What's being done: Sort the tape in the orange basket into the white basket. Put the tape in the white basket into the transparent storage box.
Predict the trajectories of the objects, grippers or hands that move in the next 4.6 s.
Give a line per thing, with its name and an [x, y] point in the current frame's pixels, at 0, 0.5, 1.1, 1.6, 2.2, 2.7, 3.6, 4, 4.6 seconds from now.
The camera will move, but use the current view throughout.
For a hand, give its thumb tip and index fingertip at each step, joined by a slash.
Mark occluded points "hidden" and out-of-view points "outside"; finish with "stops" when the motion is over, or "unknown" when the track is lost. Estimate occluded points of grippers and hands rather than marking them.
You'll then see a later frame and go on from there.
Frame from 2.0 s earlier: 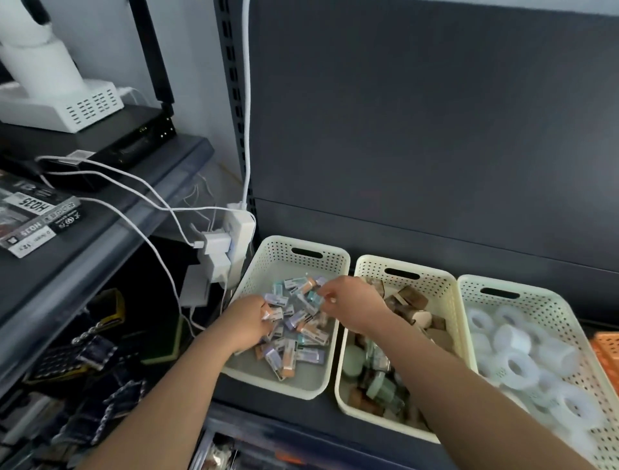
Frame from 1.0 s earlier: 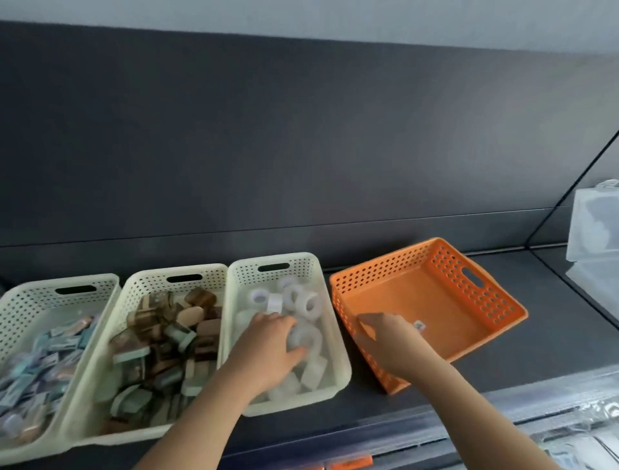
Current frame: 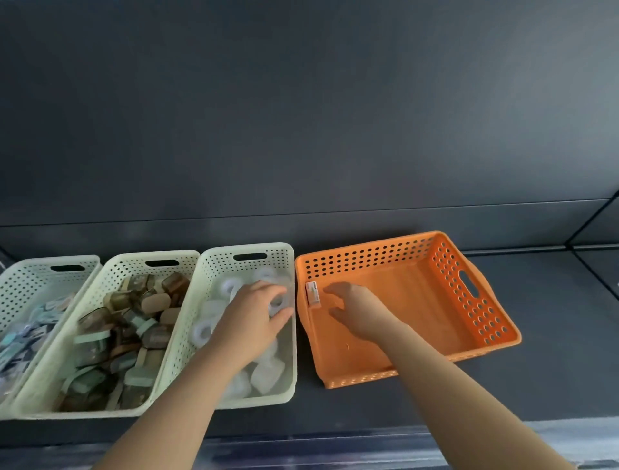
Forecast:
white perforated tape basket: [237, 325] [237, 325] [237, 325] [237, 325] [237, 325] [237, 325] [246, 351] [232, 356] [244, 436]
small wrapped eraser: [312, 294] [308, 291] [304, 271] [36, 314] hidden hidden hidden hidden hidden
left hand: [293, 302]/[289, 280] [302, 292]/[294, 268] [214, 307]/[211, 280] outside outside/[16, 340] [162, 341]/[166, 334] [197, 351]/[172, 366] [172, 350]/[151, 361] [182, 395]/[143, 403]
right hand: [330, 305]/[323, 284] [306, 307]/[301, 280] [302, 288]/[305, 261] [38, 332]/[61, 292] [49, 335]/[63, 322] [274, 366]/[290, 355] [320, 367]/[324, 392] [312, 375]/[320, 410] outside

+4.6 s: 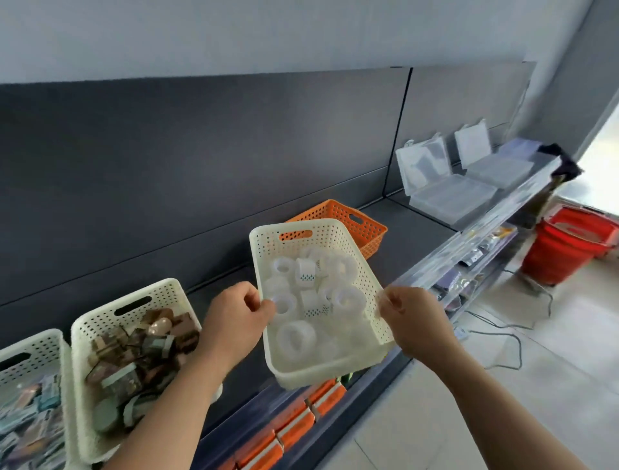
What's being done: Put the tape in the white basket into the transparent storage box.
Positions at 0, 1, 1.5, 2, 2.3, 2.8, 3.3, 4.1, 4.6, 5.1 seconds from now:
white perforated tape basket: [314, 300] [549, 257] [556, 223] [560, 210] [569, 201] [564, 183] [563, 164] [575, 151] [550, 145] [538, 140]
left hand: [274, 298]/[256, 311] [505, 245]/[498, 248] [521, 216]/[517, 220] [537, 206]/[533, 207] [549, 201]/[552, 203] [549, 189]/[559, 190] [550, 166]/[559, 166] [564, 157]/[573, 156] [539, 148]/[546, 148] [528, 146]/[534, 148]
right hand: [384, 296]/[390, 315] [615, 260]/outside [607, 225]/[609, 239] [601, 212]/[604, 222] [602, 201]/[607, 210] [590, 182]/[594, 191] [583, 164]/[584, 173] [590, 148]/[597, 155] [563, 143]/[567, 149] [544, 136]/[541, 133]

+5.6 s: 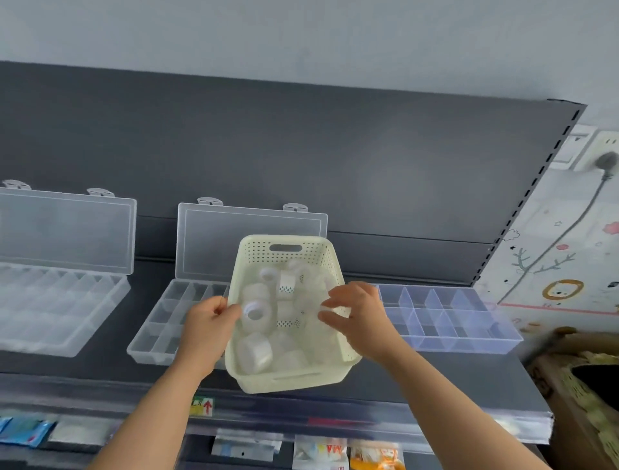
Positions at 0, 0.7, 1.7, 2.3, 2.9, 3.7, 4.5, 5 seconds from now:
white perforated tape basket: [289, 312] [263, 320] [261, 314] stops
clear tape roll: hidden hidden [344, 258] [373, 292] [365, 298] stops
clear tape roll: hidden [306, 297] [390, 271] [396, 293] [396, 297] [389, 301] stops
left hand: [237, 310]/[227, 321] [221, 310]/[214, 301] [343, 264]/[345, 247] [373, 293]/[375, 280] [365, 297]/[368, 287] [354, 267]/[354, 266] [243, 300]/[250, 282] [253, 266]/[258, 254]
right hand: [317, 310]/[319, 304] [315, 285]/[312, 287] [399, 269]/[398, 264] [398, 292]/[396, 285] [404, 296]/[394, 286] [390, 278]/[383, 270] [283, 285]/[289, 273] [310, 262]/[310, 272]

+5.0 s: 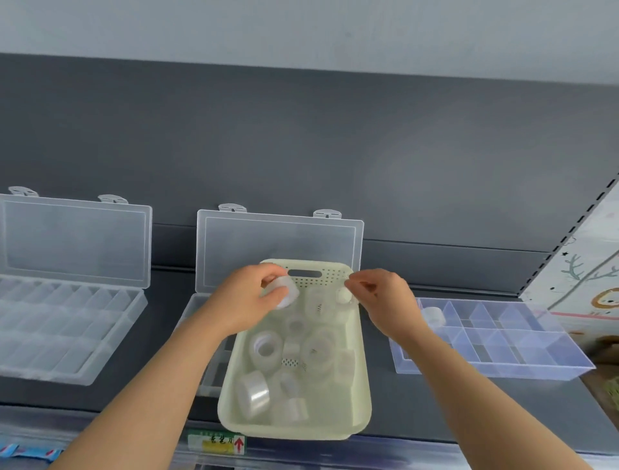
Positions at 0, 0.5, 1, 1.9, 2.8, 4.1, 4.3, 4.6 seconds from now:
clear tape roll: [281, 292] [440, 286] [472, 319] [462, 319] stops
clear tape roll: [338, 298] [487, 296] [499, 323] stops
clear tape roll: hidden hidden hidden hidden [316, 304] [531, 322] [533, 328] [533, 328]
clear tape roll: hidden hidden hidden hidden [287, 295] [502, 312] [509, 317] [544, 322]
left hand: [285, 286]/[289, 271] [431, 288]/[434, 273] [470, 313]/[469, 303] [309, 288]/[305, 273] [290, 297]/[298, 270] [515, 317]/[504, 309] [511, 323]/[509, 309] [546, 330]/[547, 313]
right hand: [349, 280]/[349, 292] [502, 289]/[495, 286] [507, 317]/[494, 306] [365, 288]/[356, 274] [324, 307]/[308, 287] [537, 316]/[520, 301] [541, 319]/[524, 305] [557, 324]/[546, 308]

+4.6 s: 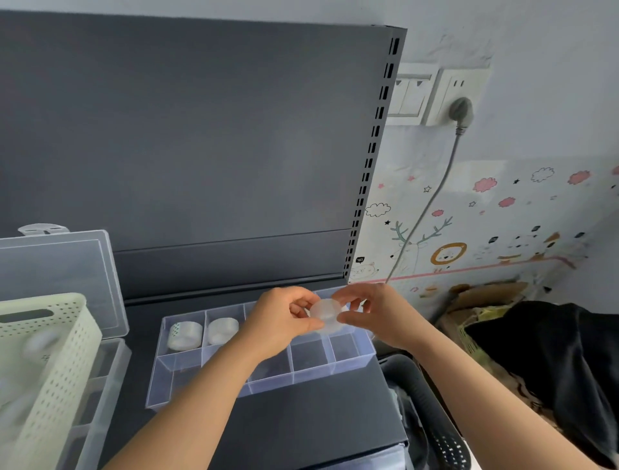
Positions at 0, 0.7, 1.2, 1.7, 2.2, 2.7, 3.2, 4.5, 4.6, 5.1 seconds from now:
clear tape roll: [326, 314] [342, 351] stops
clear tape roll: hidden hidden hidden hidden [52, 339] [77, 321] [81, 325] [313, 352] [313, 356] [309, 358]
clear tape roll: hidden hidden hidden hidden hidden hidden [54, 346] [231, 339] [240, 341] [248, 343]
clear tape roll: hidden hidden hidden hidden outside [42, 338] [45, 335] [216, 317] [225, 320] [232, 326]
left hand: [322, 324]/[324, 305] [286, 325]/[288, 318] outside outside/[7, 373] outside [36, 335]/[37, 337] [54, 333]/[63, 321] [245, 326]/[235, 300] [254, 330]/[243, 305] [250, 326]/[252, 314]
right hand: [337, 315]/[329, 298] [335, 333]/[325, 317] [47, 358]/[44, 342] [39, 349]/[57, 333] [50, 316]/[54, 314] [81, 302]/[80, 306] [92, 308]/[85, 313] [315, 352]/[304, 341] [313, 354]/[303, 344] [263, 345]/[258, 324]

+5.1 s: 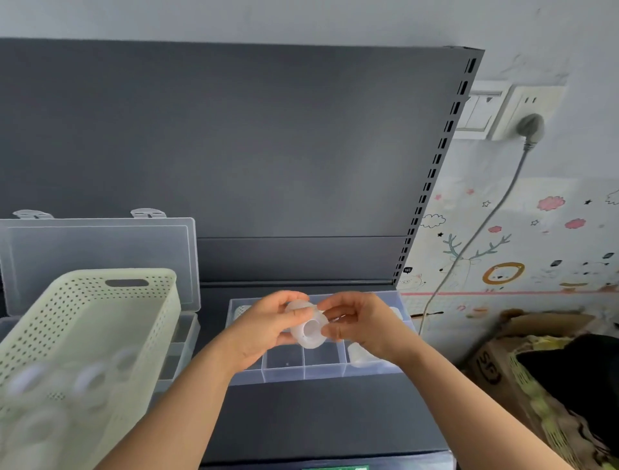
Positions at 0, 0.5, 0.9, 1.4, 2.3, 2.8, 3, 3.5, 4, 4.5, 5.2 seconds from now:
clear tape roll: [310, 329] [321, 335] [325, 354] stops
clear tape roll: [297, 311] [277, 322] [285, 352] [278, 356] stops
clear tape roll: hidden hidden hidden hidden [88, 359] [54, 311] [66, 297] [233, 323] [244, 359] stops
clear tape roll: hidden hidden hidden hidden hidden [128, 361] [119, 323] [280, 308] [295, 314] [294, 310] [249, 312]
left hand: [314, 313]/[313, 303] [281, 320]/[284, 308] [291, 354]/[293, 333] [276, 334]/[275, 318] [79, 339]/[76, 353] [39, 299]/[48, 304] [49, 286]/[59, 287] [229, 318]/[233, 305] [246, 358]/[256, 341] [250, 309]/[256, 302] [240, 306]/[243, 295]
right hand: [323, 332]/[319, 313] [326, 337]/[324, 319] [325, 353]/[322, 335] [309, 328]/[309, 314] [123, 340]/[123, 330] [114, 338]/[117, 332] [121, 306]/[124, 302] [282, 300]/[286, 295] [295, 316]/[296, 299] [296, 314]/[299, 296] [252, 315]/[250, 299]

